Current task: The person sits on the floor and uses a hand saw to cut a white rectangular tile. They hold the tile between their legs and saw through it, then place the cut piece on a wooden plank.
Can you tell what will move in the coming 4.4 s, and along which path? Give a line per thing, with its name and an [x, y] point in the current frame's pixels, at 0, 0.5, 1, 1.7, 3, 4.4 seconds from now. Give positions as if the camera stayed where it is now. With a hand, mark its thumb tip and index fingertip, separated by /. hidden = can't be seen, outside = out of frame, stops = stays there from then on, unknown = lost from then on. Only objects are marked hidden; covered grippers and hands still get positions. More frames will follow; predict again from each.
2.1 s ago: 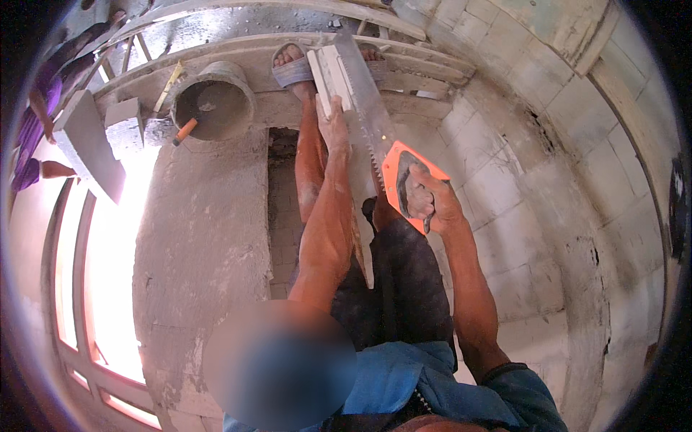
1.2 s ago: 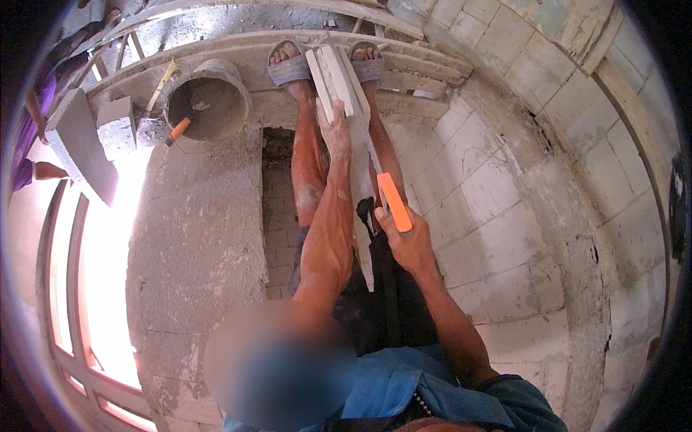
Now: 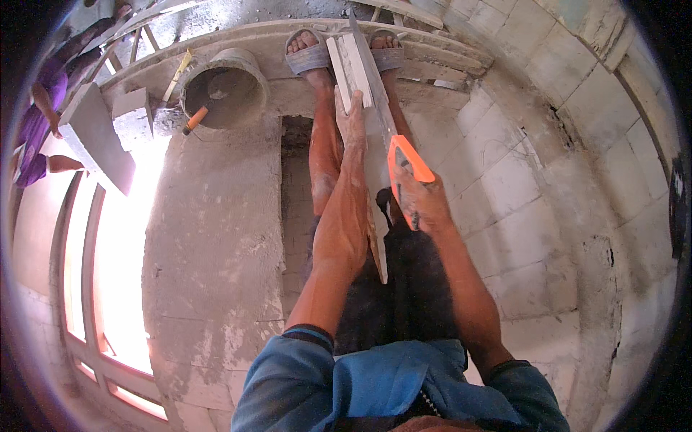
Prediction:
hand saw with orange handle: [389, 130] [387, 117] [421, 148] [414, 128] [407, 154] [406, 185]
white concrete block: [351, 76] [355, 77] [355, 78] [352, 84] [356, 76] [359, 87]
left hand: [359, 92]/[339, 86] [349, 93]/[336, 89] [346, 89]/[330, 85] [357, 50]/[351, 43] [351, 83]/[336, 82] [352, 100]/[340, 94]
right hand: [400, 171]/[402, 178] [391, 176]/[396, 180] [408, 186]/[414, 190] [415, 194]/[415, 195] [419, 213]/[425, 227] [408, 230]/[414, 208]

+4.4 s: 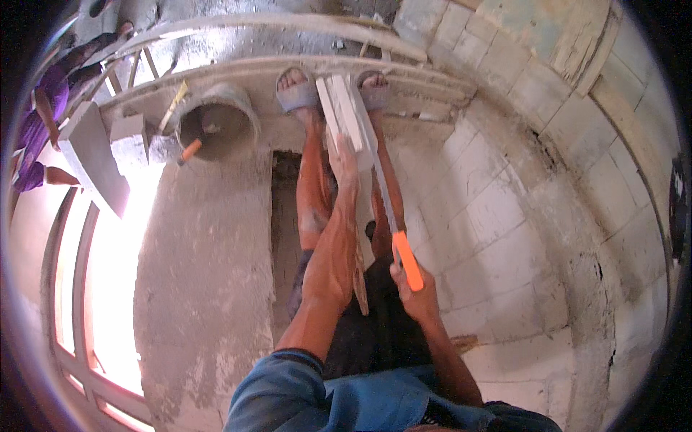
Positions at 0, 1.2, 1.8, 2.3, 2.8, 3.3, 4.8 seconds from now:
hand saw with orange handle: [389, 211] [394, 160] [378, 177] [384, 196] [388, 162] [374, 167] [375, 178]
left hand: [339, 129]/[329, 123] [338, 127]/[329, 120] [336, 130]/[330, 122] [337, 127]/[330, 117] [332, 201]/[329, 192] [334, 223]/[331, 214] [335, 137]/[329, 128]
right hand: [391, 254]/[397, 232] [416, 232]/[416, 243] [384, 234]/[389, 236] [380, 209]/[387, 202] [394, 231]/[394, 242] [387, 228]/[391, 233] [378, 212]/[381, 211]

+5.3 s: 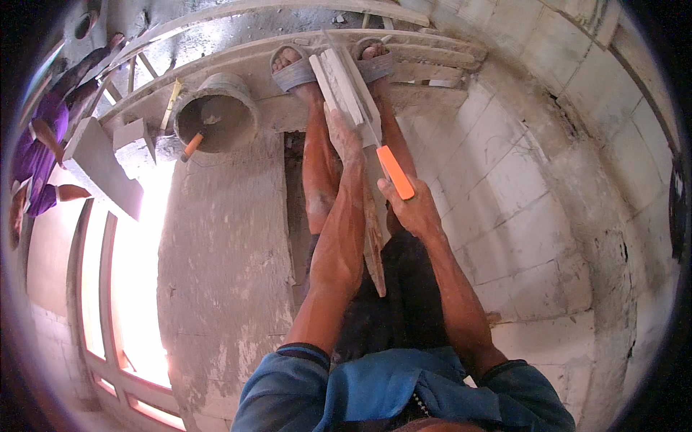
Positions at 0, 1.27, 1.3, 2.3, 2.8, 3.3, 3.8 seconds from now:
hand saw with orange handle: [374, 135] [380, 169] [376, 160] [394, 190] [373, 144] [398, 192] [370, 140]
right hand: [381, 188]/[391, 190] [385, 222]/[390, 214] [381, 216]/[387, 211] [394, 233]/[400, 232] [385, 207]/[389, 200] [394, 237]/[403, 210] [380, 207]/[387, 199]

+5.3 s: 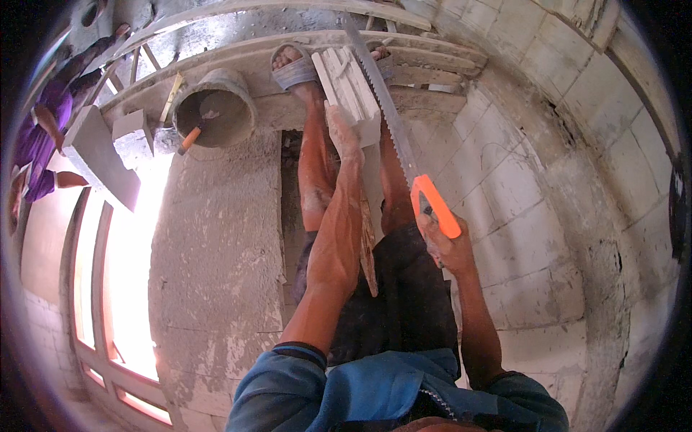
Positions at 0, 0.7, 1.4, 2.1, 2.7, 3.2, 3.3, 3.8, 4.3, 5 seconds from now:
hand saw with orange handle: [402, 149] [369, 135] [371, 162] [374, 182] [359, 144] [385, 164] [410, 187] [426, 141] [379, 175] [311, 174]
white concrete block: [348, 92] [342, 91] [351, 92] [355, 93] [344, 88] [353, 90] [343, 89] [333, 79] [340, 86] [343, 83]
left hand: [328, 197]/[330, 186] [334, 109]/[337, 100] [332, 146]/[334, 136] [335, 123]/[337, 112] [331, 102]/[341, 92] [331, 98]/[348, 85] [327, 99]/[333, 91] [374, 89]/[323, 86] [364, 111]/[318, 100] [379, 114]/[336, 96]
right hand: [426, 219]/[430, 231] [381, 196]/[389, 200] [387, 231]/[396, 238] [376, 226]/[381, 214] [375, 200]/[384, 191] [386, 211]/[400, 209] [403, 231]/[417, 232] [457, 203]/[471, 211] [444, 199]/[449, 218] [370, 190]/[383, 203]

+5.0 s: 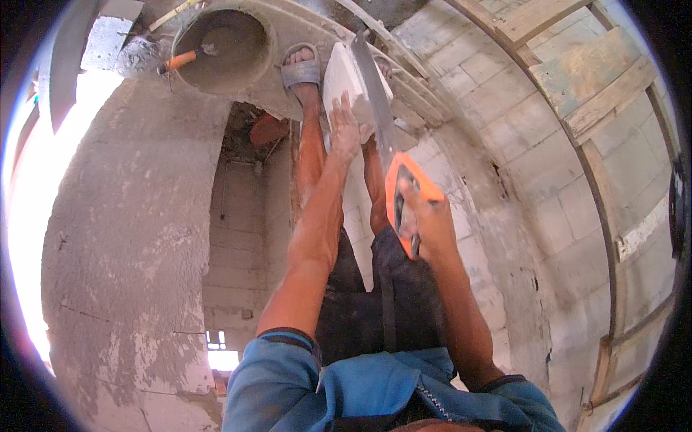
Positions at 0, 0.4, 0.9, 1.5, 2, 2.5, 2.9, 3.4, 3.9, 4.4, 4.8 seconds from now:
hand saw with orange handle: [389, 146] [372, 143] [413, 117] [426, 136] [329, 88] [323, 62] [272, 196] hidden hidden hidden hidden
white concrete block: [353, 86] [352, 86] [353, 82] [324, 150] [305, 194] [342, 195] [334, 226] [322, 366] [328, 356] [304, 397] [315, 427]
left hand: [368, 126]/[341, 94] [371, 125]/[342, 90] [383, 118]/[339, 96] [303, 173]/[315, 157] [299, 240]/[311, 213] [336, 255]/[344, 231] [349, 285]/[344, 253] [335, 339]/[334, 296] [342, 359]/[341, 324] [346, 383]/[314, 353] [341, 428]/[316, 399]
right hand: [406, 181]/[410, 196] [387, 186]/[399, 188] [425, 179]/[436, 189] [426, 178]/[439, 165] [328, 124]/[340, 107] [323, 100]/[329, 84] [348, 265]/[345, 202] outside/[310, 422] [348, 398]/[324, 367] outside/[330, 400] outside/[311, 413]

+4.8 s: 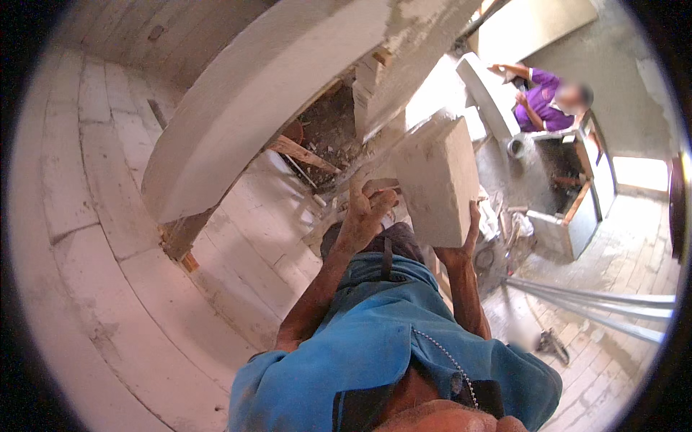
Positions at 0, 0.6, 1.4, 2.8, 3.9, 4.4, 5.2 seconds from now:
white concrete block: [435, 181] [367, 77] [126, 271] [135, 252] [130, 254] stops
left hand: [396, 195]/[375, 166] [311, 233]/[289, 204] [165, 277]/[162, 246] [161, 261]/[166, 239] [158, 264]/[156, 249] [162, 257]/[161, 243] [154, 266]/[149, 235]
right hand: [475, 206]/[449, 192] [538, 113]/[539, 75] [115, 309]/[68, 277] [127, 270]/[95, 268] [127, 274]/[97, 270] [129, 270]/[99, 270] [126, 268]/[94, 265]

